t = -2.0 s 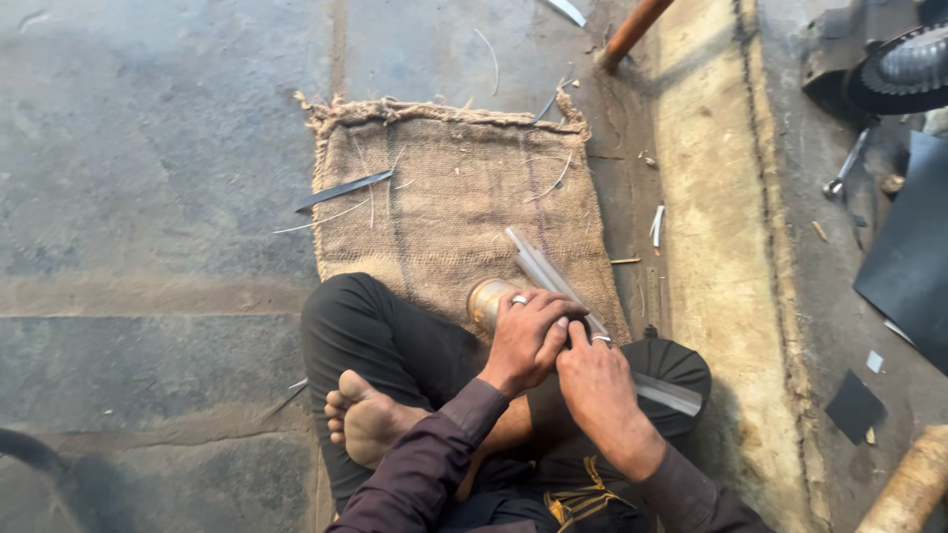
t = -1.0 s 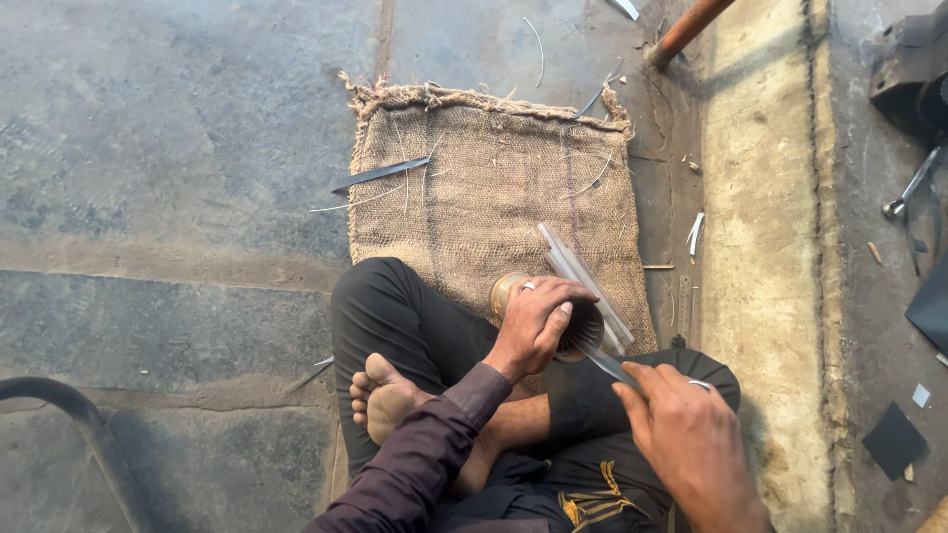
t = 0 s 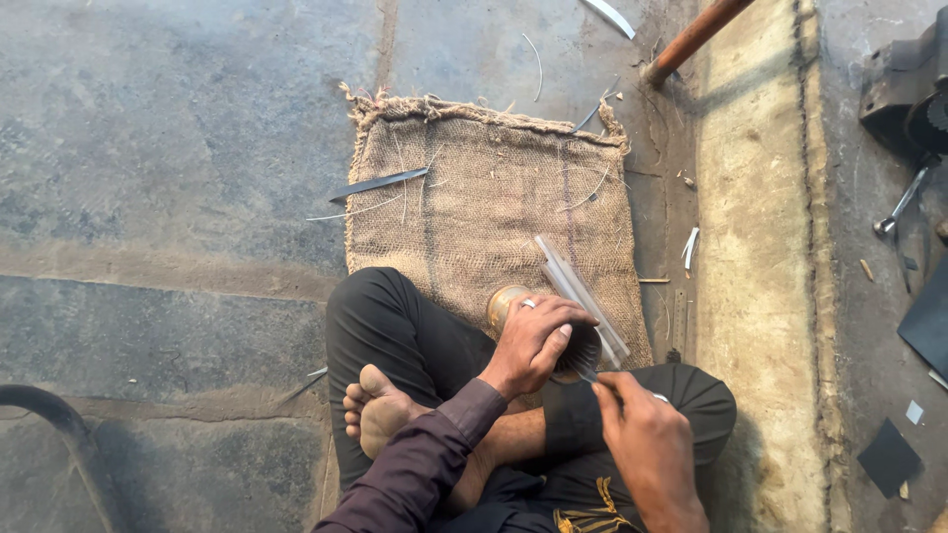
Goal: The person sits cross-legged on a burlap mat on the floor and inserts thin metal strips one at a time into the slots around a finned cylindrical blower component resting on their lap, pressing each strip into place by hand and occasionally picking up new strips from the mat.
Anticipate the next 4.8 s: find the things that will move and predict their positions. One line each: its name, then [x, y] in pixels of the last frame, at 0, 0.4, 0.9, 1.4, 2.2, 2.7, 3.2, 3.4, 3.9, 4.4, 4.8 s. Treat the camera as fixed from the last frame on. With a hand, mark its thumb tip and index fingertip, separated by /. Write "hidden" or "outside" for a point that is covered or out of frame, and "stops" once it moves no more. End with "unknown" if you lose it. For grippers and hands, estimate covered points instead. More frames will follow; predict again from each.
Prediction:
slotted metal cylinder: [548, 330] [545, 329] [546, 331] [542, 335] [542, 343] [544, 344] [544, 345] [544, 341] [540, 334] [523, 305] [526, 299]
thin translucent strip: hidden hidden hidden hidden hidden hidden hidden hidden hidden [588, 297] [633, 321]
left hand: [567, 331]/[589, 320] [561, 332]/[586, 320] [556, 330]/[582, 319] [539, 330]/[578, 324] [540, 334]/[578, 330] [542, 337]/[580, 331] [541, 336]/[580, 332] [539, 330]/[577, 326] [524, 307]/[558, 306] [509, 275]/[532, 273] [514, 268]/[538, 263]
right hand: [595, 385]/[604, 375] [590, 389]/[600, 381] [610, 380]/[616, 340] [586, 388]/[584, 352] [580, 390]/[584, 359] [579, 388]/[586, 359] [586, 386]/[587, 360] [614, 380]/[592, 364] [643, 299]/[619, 284] [579, 265]/[578, 253] [637, 286]/[630, 267]

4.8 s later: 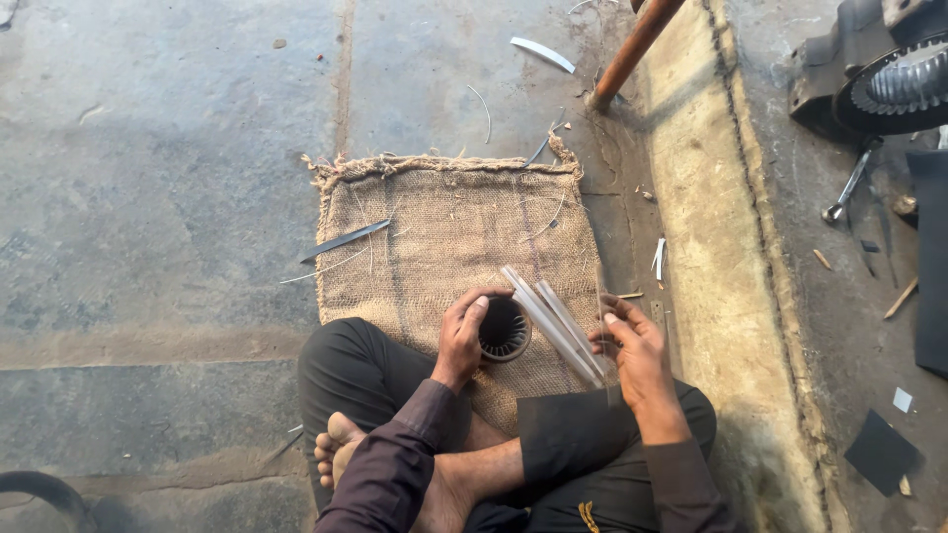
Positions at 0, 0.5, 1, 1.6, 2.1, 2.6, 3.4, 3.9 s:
slotted metal cylinder: [499, 327] [507, 323] [522, 352] [527, 357] stops
thin translucent strip: [606, 338] [628, 382] [629, 435] [675, 427] [684, 424] [685, 419] [669, 420] [663, 411]
left hand: [484, 298]/[508, 291] [490, 295]/[515, 289] [517, 330]/[537, 322] [555, 345]/[573, 332] [566, 350]/[581, 335] stops
right hand: [604, 303]/[597, 285] [619, 348]/[618, 317] [579, 396]/[576, 373] [590, 388]/[583, 381] [599, 386]/[592, 384] [602, 385]/[597, 386] [596, 391]/[598, 391] [589, 388]/[591, 385]

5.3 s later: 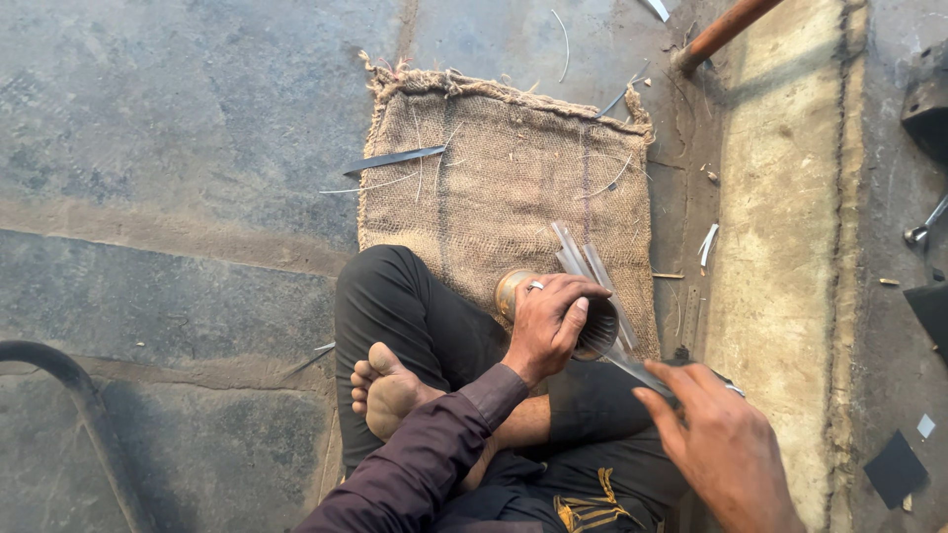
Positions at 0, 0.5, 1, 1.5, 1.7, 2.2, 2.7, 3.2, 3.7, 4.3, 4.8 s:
slotted metal cylinder: [560, 314] [559, 313] [559, 316] [561, 316] [560, 315] [559, 316] [558, 316] [558, 315] [555, 308] [548, 287] [548, 287]
thin translucent strip: [637, 369] [624, 367] [612, 364] [600, 359] [595, 357] [590, 357] [586, 356] [586, 354] hidden hidden hidden
thin translucent strip: hidden hidden hidden hidden hidden hidden hidden hidden hidden [595, 279] [642, 291]
left hand: [583, 301]/[602, 293] [583, 306]/[602, 297] [583, 311]/[601, 301] [580, 310]/[599, 300] [577, 309]/[596, 299] [575, 309]/[593, 299] [575, 310]/[593, 300] [575, 308]/[593, 300] [544, 280]/[563, 263] [516, 250]/[531, 224] [520, 257]/[540, 240]
right hand: [644, 396]/[649, 369] [634, 388]/[643, 367] [631, 387]/[645, 354] [607, 368]/[616, 328] [604, 366]/[611, 325] [599, 360]/[606, 323] [592, 359]/[601, 323] [596, 354]/[605, 320] [644, 296]/[660, 278] [583, 250]/[590, 220] [643, 250]/[641, 235]

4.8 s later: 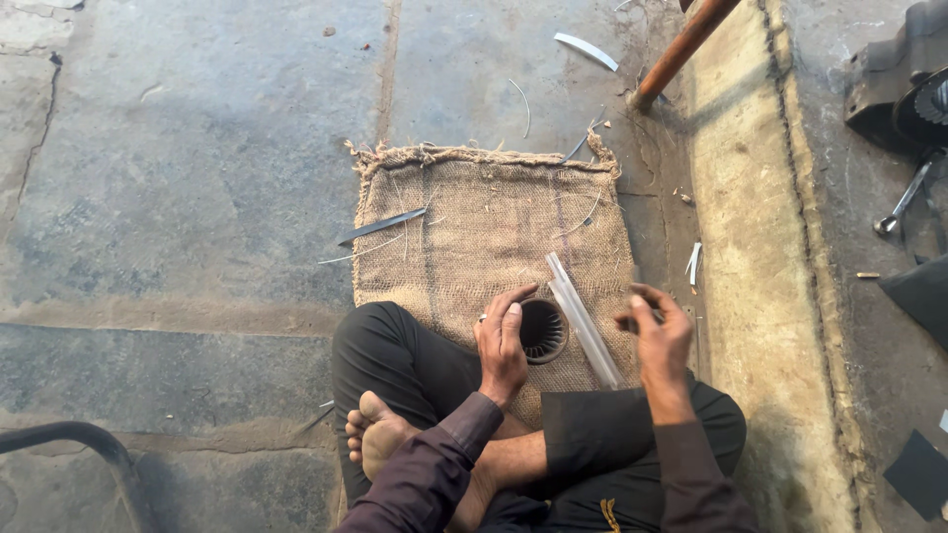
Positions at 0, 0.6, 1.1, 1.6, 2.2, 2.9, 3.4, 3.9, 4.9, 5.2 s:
slotted metal cylinder: [536, 330] [536, 330] [541, 339] [544, 346] [543, 347] [544, 350] [544, 353] [549, 348] stops
thin translucent strip: [637, 323] [680, 411] [678, 426] [644, 410] [669, 446] [688, 439] [700, 424] [705, 444] [709, 454] [710, 444]
left hand: [514, 304]/[532, 286] [524, 312]/[534, 284] [533, 318]/[536, 287] [551, 331]/[552, 297] [566, 340]/[569, 304] [576, 345]/[576, 308] [581, 346]/[579, 306] [578, 341]/[597, 325] [599, 359]/[614, 341] [603, 360]/[617, 343]
right hand: [630, 283]/[626, 269] [678, 364]/[662, 345] [664, 381]/[646, 354] [617, 402]/[614, 375] [609, 405]/[602, 374] [610, 392]/[597, 371] [614, 388]/[607, 381] [630, 395]/[623, 375] [618, 395]/[628, 387] [630, 395]/[628, 386]

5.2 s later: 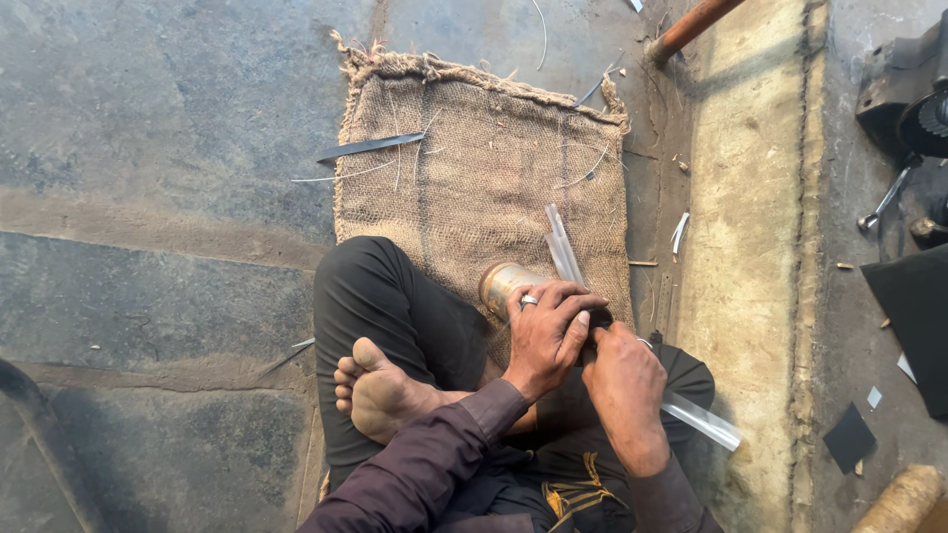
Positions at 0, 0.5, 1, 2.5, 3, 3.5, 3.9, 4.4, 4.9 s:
slotted metal cylinder: [541, 305] [541, 304] [539, 303] [536, 306] [527, 310] stops
thin translucent strip: [665, 400] [657, 394] [655, 392] [585, 356] [574, 368] [559, 368] [551, 364] stops
left hand: [584, 315]/[598, 299] [584, 313]/[599, 295] [585, 313]/[599, 299] [550, 298]/[571, 293] [531, 303]/[552, 297] stops
right hand: [596, 350]/[595, 341] [590, 345]/[589, 345] [590, 351]/[590, 344] [579, 367]/[585, 345] [579, 390]/[585, 378] [576, 385]/[585, 337] [564, 380]/[568, 337] [563, 372]/[568, 334] [559, 377]/[563, 364]

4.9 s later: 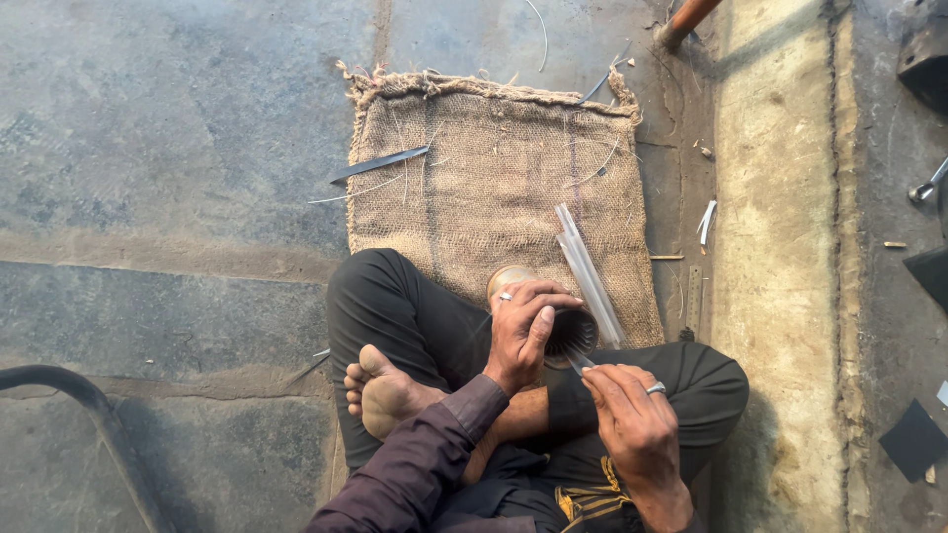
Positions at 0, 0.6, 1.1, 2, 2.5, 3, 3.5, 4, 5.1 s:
right hand: [587, 380]/[590, 366] [590, 382]/[601, 362] [586, 376]/[602, 339] [583, 371]/[595, 337] [580, 369]/[593, 336] [579, 368]/[592, 336] [578, 366]/[591, 335] [604, 259]/[618, 239] [583, 190]/[585, 184]

